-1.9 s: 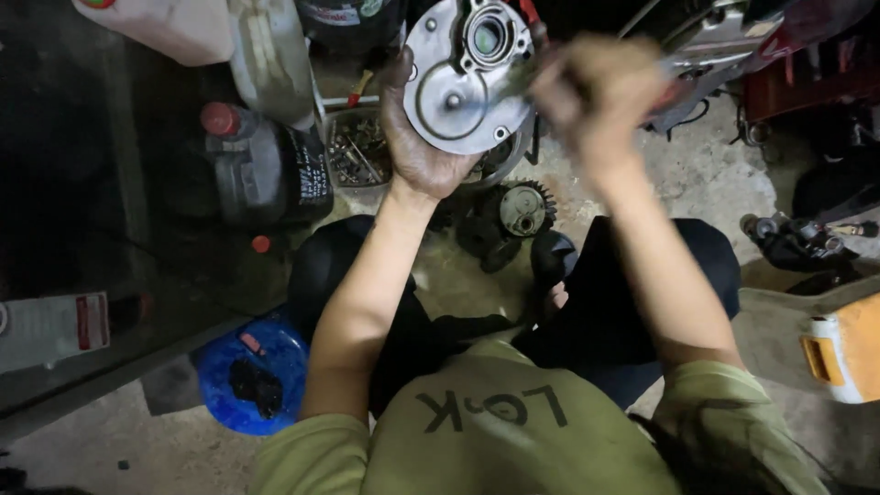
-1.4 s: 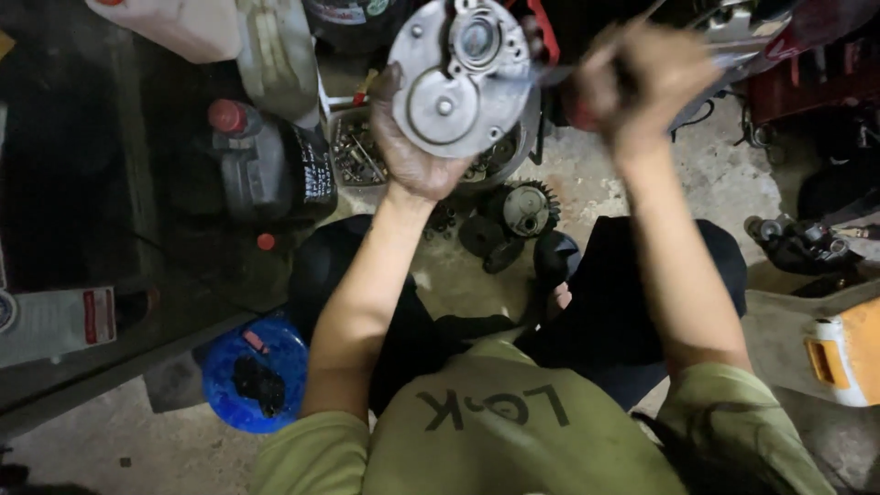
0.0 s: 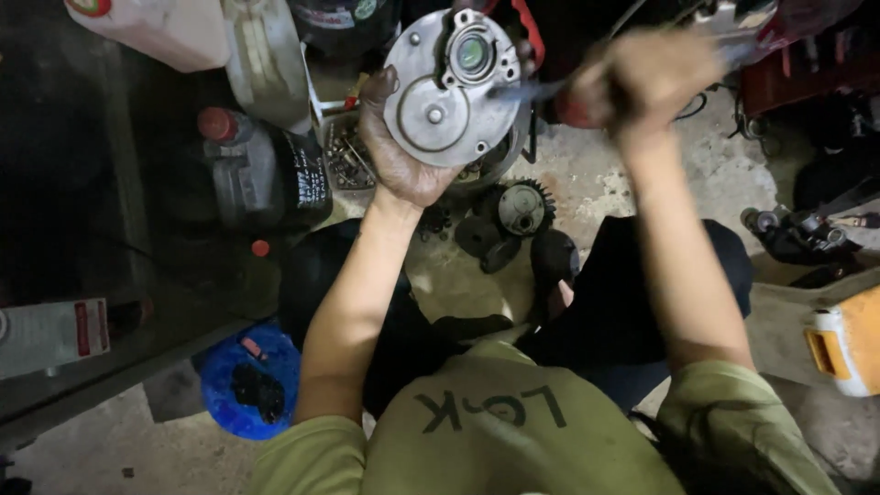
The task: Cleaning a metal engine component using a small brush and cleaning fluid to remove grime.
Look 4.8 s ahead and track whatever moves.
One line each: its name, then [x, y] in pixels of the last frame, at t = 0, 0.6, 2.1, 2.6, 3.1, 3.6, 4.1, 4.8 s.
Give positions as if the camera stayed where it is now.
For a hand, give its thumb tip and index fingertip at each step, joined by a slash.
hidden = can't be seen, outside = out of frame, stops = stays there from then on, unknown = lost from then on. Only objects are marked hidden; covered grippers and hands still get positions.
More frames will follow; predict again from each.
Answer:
round silver metal gear cover: [451, 87] [448, 94] [437, 83] [426, 82] [421, 89] [416, 87] [428, 77] [454, 90]
blue toothbrush: [553, 88] [563, 102] [515, 109] [515, 99] [553, 68] [545, 71] [491, 112] [495, 90]
left hand: [387, 76]/[440, 35] [398, 64]/[465, 29] [369, 77]/[422, 33] [357, 82]/[409, 37] [357, 89]/[402, 35] [344, 87]/[397, 27] [360, 68]/[402, 18] [393, 58]/[465, 25]
right hand: [627, 60]/[616, 76] [597, 82]/[627, 97] [568, 91]/[543, 114] [564, 73]/[557, 103] [593, 30]/[591, 69] [597, 39]/[586, 87] [520, 95]/[524, 122] [553, 62]/[543, 96]

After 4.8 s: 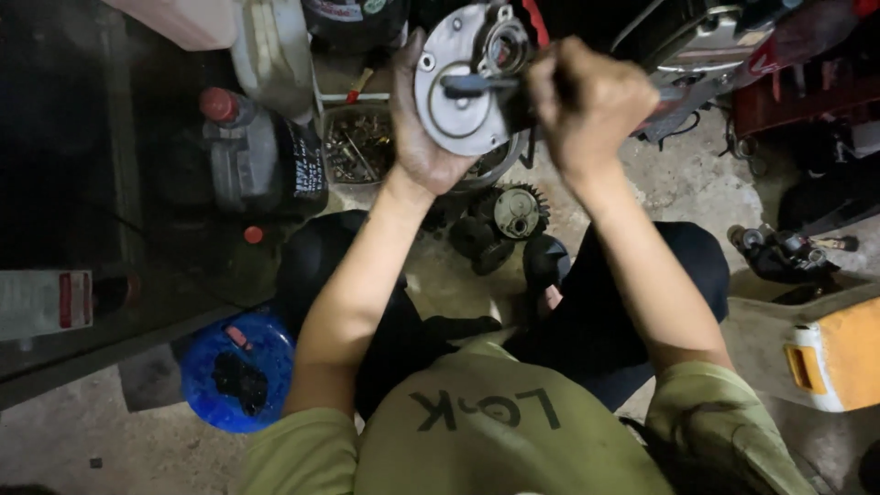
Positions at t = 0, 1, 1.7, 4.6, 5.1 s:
round silver metal gear cover: [470, 78] [492, 147] [491, 164] [480, 230] [483, 222]
blue toothbrush: [509, 84] [522, 127] [557, 137] hidden hidden
left hand: [413, 41]/[486, 14] [482, 88]/[531, 92] [497, 121]/[527, 146] [484, 222]/[487, 225] [473, 220]/[464, 224]
right hand: [567, 60]/[555, 93] [547, 89]/[585, 118] [580, 87]/[598, 124] unknown

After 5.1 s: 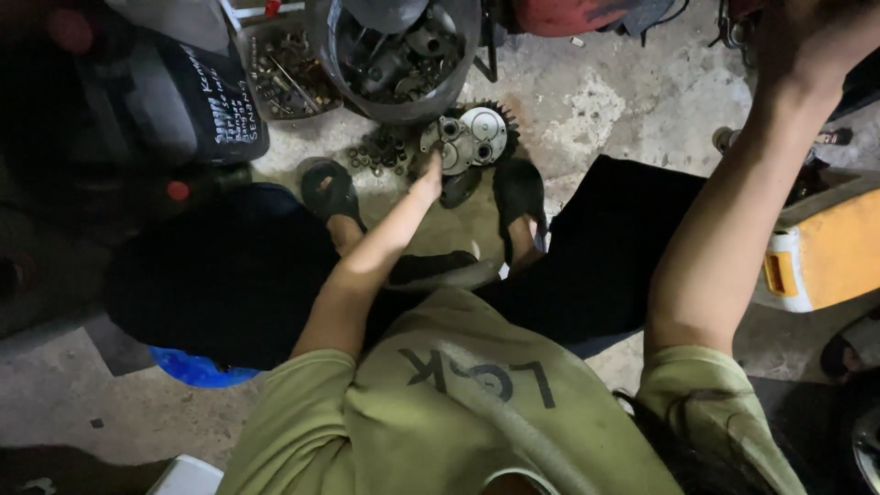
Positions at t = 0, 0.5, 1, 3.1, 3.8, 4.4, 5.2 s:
round silver metal gear cover: [450, 146] [433, 159] stops
blue toothbrush: hidden hidden hidden [456, 47] outside [424, 56] [480, 16]
half-moon toothed metal gear: hidden hidden hidden [383, 42] [394, 41] [387, 75] [411, 81]
left hand: [438, 144]/[430, 149] [430, 156]/[426, 157] [422, 63]/[419, 50] [399, 67]/[414, 52] [369, 3]/[438, 34] [376, 41]/[433, 71] [388, 39]/[459, 56]

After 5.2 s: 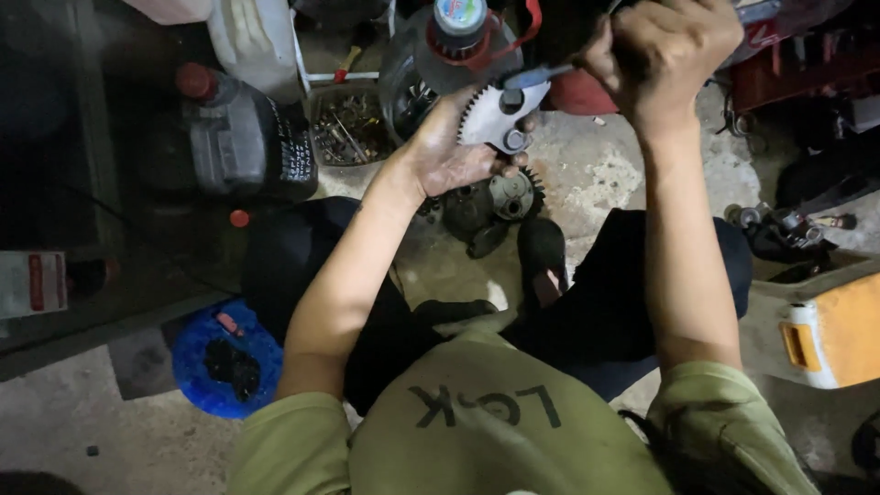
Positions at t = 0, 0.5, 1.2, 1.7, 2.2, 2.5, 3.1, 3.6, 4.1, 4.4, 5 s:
blue toothbrush: [564, 69] [503, 138] [511, 138] [536, 88] [534, 84] [554, 71] [538, 81] [532, 90] [498, 109] [498, 97] [543, 62]
half-moon toothed metal gear: [498, 117] [487, 111] [487, 116] [475, 91] [477, 82] [477, 79] [474, 78] [483, 86] [472, 69] stops
left hand: [487, 81]/[539, 101] [486, 80]/[528, 104] [488, 83]/[526, 103] [456, 67]/[517, 78] [453, 63]/[517, 73] [448, 64]/[516, 65] [450, 68]/[517, 59] [460, 68]/[528, 73] [446, 66]/[506, 53] [431, 64]/[500, 48] [440, 51]/[504, 37]
right hand: [597, 29]/[585, 54] [538, 76]/[543, 104] [528, 92]/[551, 110] [588, 50]/[583, 83] [562, 46]/[578, 89] [597, 35]/[589, 68] [596, 49]/[595, 85] [569, 53]/[589, 93] [558, 63]/[551, 96] [543, 64]/[545, 104] [579, 35]/[581, 79]

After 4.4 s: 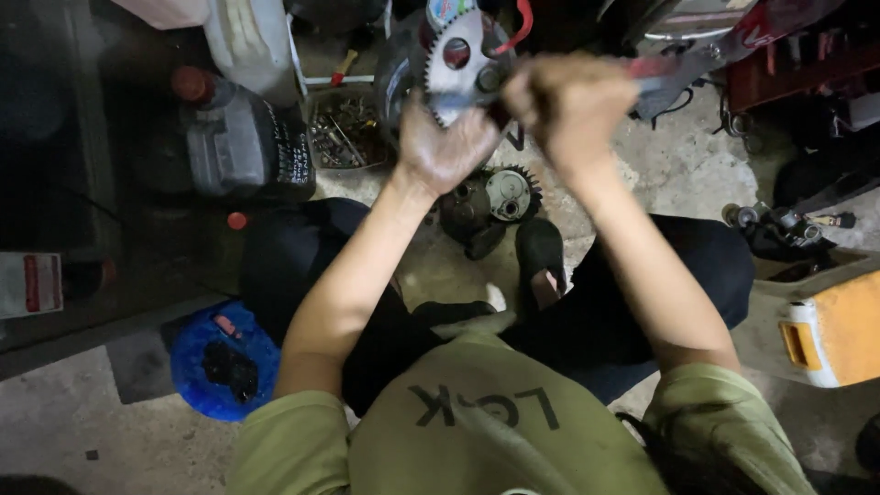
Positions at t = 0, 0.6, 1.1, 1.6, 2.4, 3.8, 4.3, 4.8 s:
blue toothbrush: [490, 99] [533, 65] [521, 103] [542, 93] [509, 131] [517, 119] [511, 91] [510, 70]
half-moon toothed metal gear: [457, 66] [462, 67] [474, 105] [475, 102] [475, 109] [474, 103] [454, 91] [445, 85]
left hand: [423, 68]/[491, 51] [431, 55]/[494, 40] [470, 76]/[518, 81] [459, 70]/[518, 78] [460, 79]/[515, 97] [458, 77]/[520, 96] [430, 70]/[474, 81] [433, 61]/[458, 45]
right hand: [533, 66]/[536, 106] [568, 37]/[571, 80] [569, 57]/[559, 97] [584, 56]/[578, 88] [565, 81]/[563, 113] [555, 79]/[562, 113] [530, 63]/[546, 75] [514, 68]/[529, 55]

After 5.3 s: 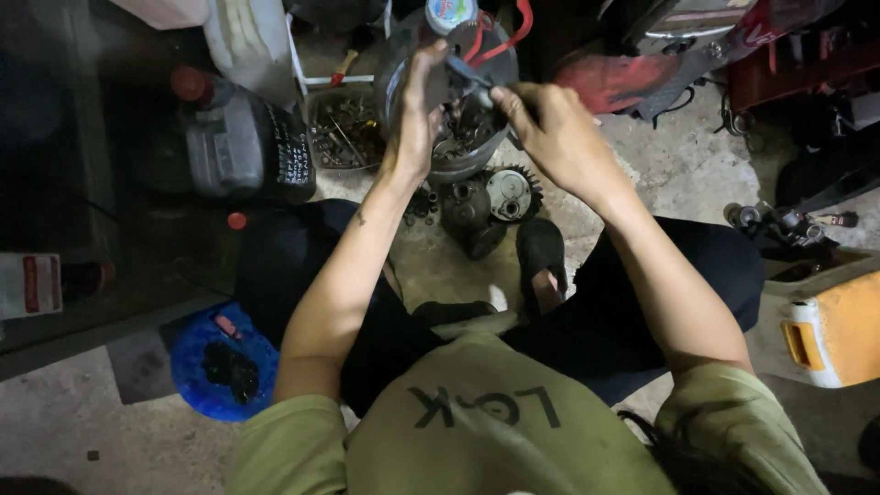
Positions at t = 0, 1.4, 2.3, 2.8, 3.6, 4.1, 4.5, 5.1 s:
blue toothbrush: [490, 85] [511, 89] [516, 66] [578, 18] [559, 32] [480, 115] [516, 67] [484, 88]
half-moon toothed metal gear: [439, 83] [442, 101] [414, 60] [425, 63] [430, 70] [464, 82] [461, 80] [468, 74]
left hand: [421, 62]/[448, 42] [439, 69]/[465, 68] [382, 29]/[450, 44] [395, 32]/[455, 53] [409, 34]/[472, 46] [435, 50]/[498, 61] [443, 61]/[492, 69] [445, 77]/[491, 73]
right hand: [493, 100]/[496, 124] [507, 78]/[514, 95] [509, 66]/[532, 61] [565, 26]/[574, 29] [547, 41]/[562, 34] [495, 101]/[510, 93] [513, 64]/[520, 83] [507, 68]/[513, 77]

